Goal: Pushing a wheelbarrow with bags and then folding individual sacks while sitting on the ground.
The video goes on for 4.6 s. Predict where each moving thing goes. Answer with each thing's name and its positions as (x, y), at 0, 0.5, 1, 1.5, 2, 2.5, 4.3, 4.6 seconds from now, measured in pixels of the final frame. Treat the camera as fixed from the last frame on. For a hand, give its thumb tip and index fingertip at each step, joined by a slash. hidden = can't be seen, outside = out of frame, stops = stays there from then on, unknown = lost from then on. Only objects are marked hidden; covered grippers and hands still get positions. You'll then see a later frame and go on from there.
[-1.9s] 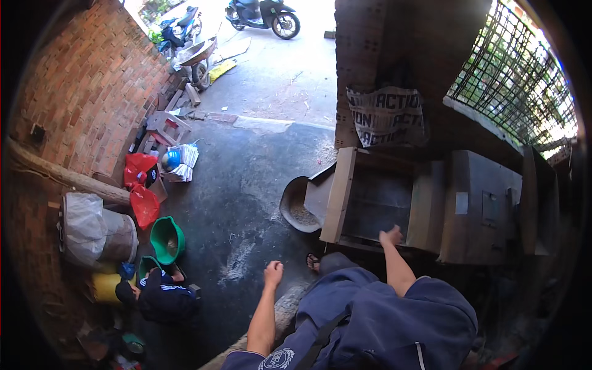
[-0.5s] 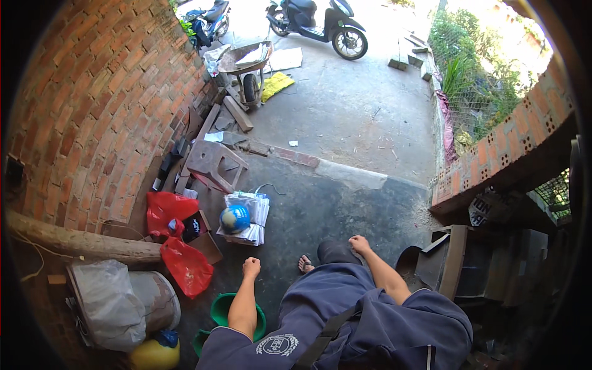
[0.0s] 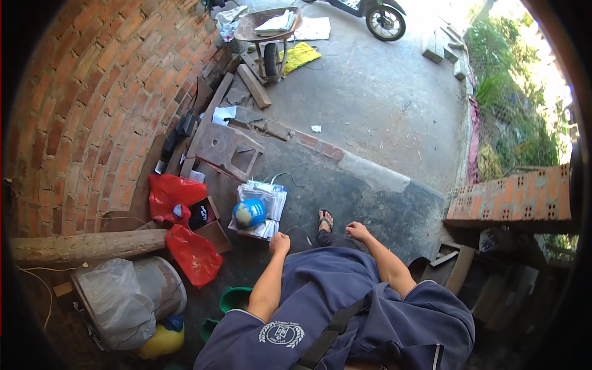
left hand: (284, 234)/(284, 236) (262, 202)/(262, 206) (277, 144)/(277, 150) (315, 76)/(315, 80) (298, 46)/(298, 50) (317, 12)/(315, 15) outside outside/(301, 2)
right hand: (347, 227)/(347, 228) (339, 188)/(341, 188) (353, 160)/(353, 165) (363, 91)/(362, 94) (366, 57)/(366, 60) (355, 2)/(355, 4) outside/(260, 1) (255, 7)/(248, 12)

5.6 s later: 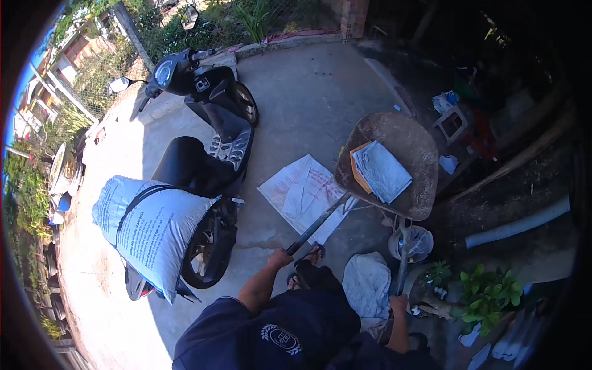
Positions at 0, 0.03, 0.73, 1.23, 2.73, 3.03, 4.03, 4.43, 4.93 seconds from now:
rusty wheelbarrow with folded sacks: (388, 166) (389, 168) (378, 138) (368, 110) (337, 64) (330, 67) (325, 61) (314, 68) (304, 58)
left hand: (289, 258)/(284, 256) (291, 260)/(286, 259) (318, 252)/(311, 253) (341, 209)/(336, 212) (388, 127)/(388, 132) (395, 130)/(394, 137) (408, 75)/(409, 78) (397, 66)/(399, 68) (383, 57)/(384, 58)
right hand: (391, 297)/(393, 300) (396, 297)/(398, 299) (434, 235)/(438, 234) (440, 165)/(444, 161) (411, 64)/(411, 64) (412, 71)/(413, 70) (395, 47)/(397, 46) (382, 35)/(384, 35) (352, 30)/(351, 30)

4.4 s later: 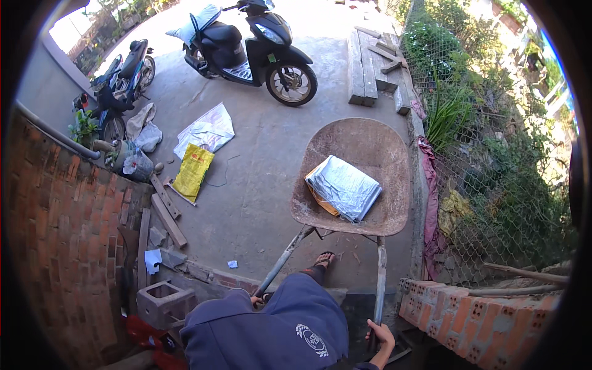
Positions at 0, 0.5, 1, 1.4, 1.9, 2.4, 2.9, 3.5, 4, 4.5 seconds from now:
rusty wheelbarrow with folded sacks: (352, 178) (361, 151) (382, 158) (380, 184) (365, 197) (341, 188) (326, 163) (302, 139) (264, 123) (225, 99)
left hand: (269, 297)/(267, 300) (303, 285)/(302, 288) (288, 254)/(282, 258) (277, 275)/(272, 274) (281, 317)/(278, 314) (304, 330)/(303, 331) (342, 311)/(343, 312) (374, 256)/(374, 259) (355, 223)/(355, 226) (310, 173)/(310, 174)
right hand: (368, 326)/(371, 332) (408, 259)/(411, 258) (390, 268)/(393, 269) (367, 305)/(368, 307) (379, 321)/(381, 323) (423, 291)/(425, 289) (435, 224)/(436, 219) (406, 128)/(405, 126) (369, 100)/(368, 97) (332, 88)/(333, 87)

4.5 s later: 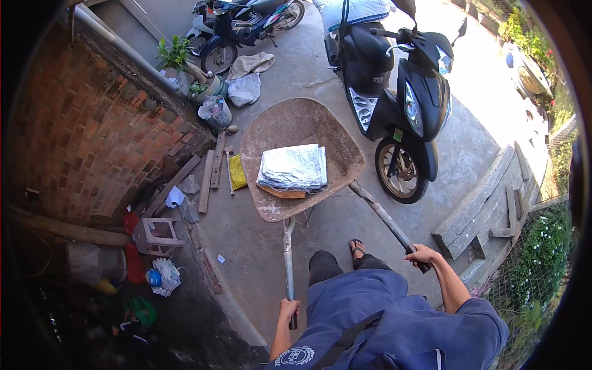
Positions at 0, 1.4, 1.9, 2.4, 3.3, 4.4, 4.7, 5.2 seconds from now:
rusty wheelbarrow with folded sacks: (300, 159) (265, 43) (277, 25) (294, 14) (314, 15) (331, 21) (331, 20) (328, 11)
left hand: (299, 302)/(297, 303) (215, 93)/(213, 97) (227, 50)/(227, 52) (248, 25)/(248, 23) (279, 20)/(274, 21) (309, 37)/(308, 38) (317, 39)/(313, 43) (323, 26)/(322, 27)
right hand: (404, 259)/(408, 256) (291, 108)/(296, 109) (282, 76)/(285, 76) (290, 52)/(293, 53) (313, 45)/(315, 46) (350, 37)/(352, 37) (354, 33)/(356, 32) (354, 22)/(356, 22)

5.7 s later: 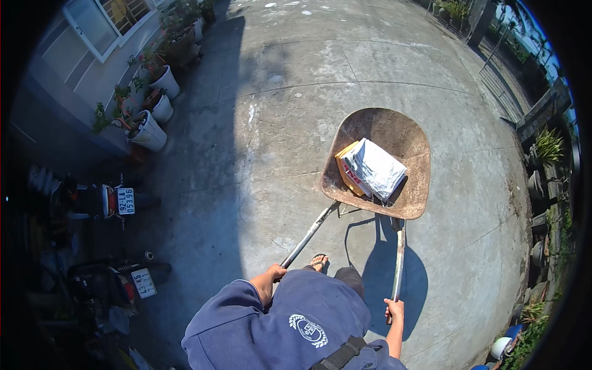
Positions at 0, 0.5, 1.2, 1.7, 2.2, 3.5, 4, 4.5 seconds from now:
rusty wheelbarrow with folded sacks: (377, 165) (390, 108) (386, 60) (381, 41) (375, 30) (354, 10) (347, 3) (341, 1)
left hand: (287, 274)/(282, 276) (331, 212)/(325, 216) (359, 122)/(356, 126) (364, 83)/(362, 85) (362, 60)/(360, 61) (351, 28)/(350, 30) (347, 18)/(346, 19) (342, 12)/(341, 13)
right hand: (386, 302)/(390, 305) (427, 219)/(431, 220) (432, 128)/(434, 130) (423, 86)/(425, 87) (412, 62)/(415, 63) (382, 21)/(384, 21) (375, 14)/(376, 14) (368, 10)/(369, 11)

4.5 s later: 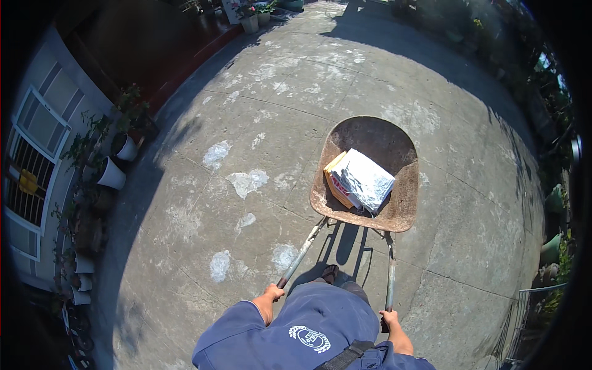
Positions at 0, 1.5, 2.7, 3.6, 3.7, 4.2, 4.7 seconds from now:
rusty wheelbarrow with folded sacks: (365, 175) (373, 48) (360, 15) (353, 5) (353, 4) outside outside
left hand: (285, 292)/(281, 293) (351, 96)/(345, 98) (350, 38)/(347, 41) (346, 18)/(344, 19) (346, 17)/(345, 18) (345, 9)/(343, 9) (339, 5)/(337, 5)
right hand: (381, 311)/(384, 313) (413, 102)/(416, 103) (391, 36)/(394, 38) (378, 20)/(381, 22) (378, 19)/(381, 21) (374, 12)/(375, 13) (365, 5)/(366, 6)

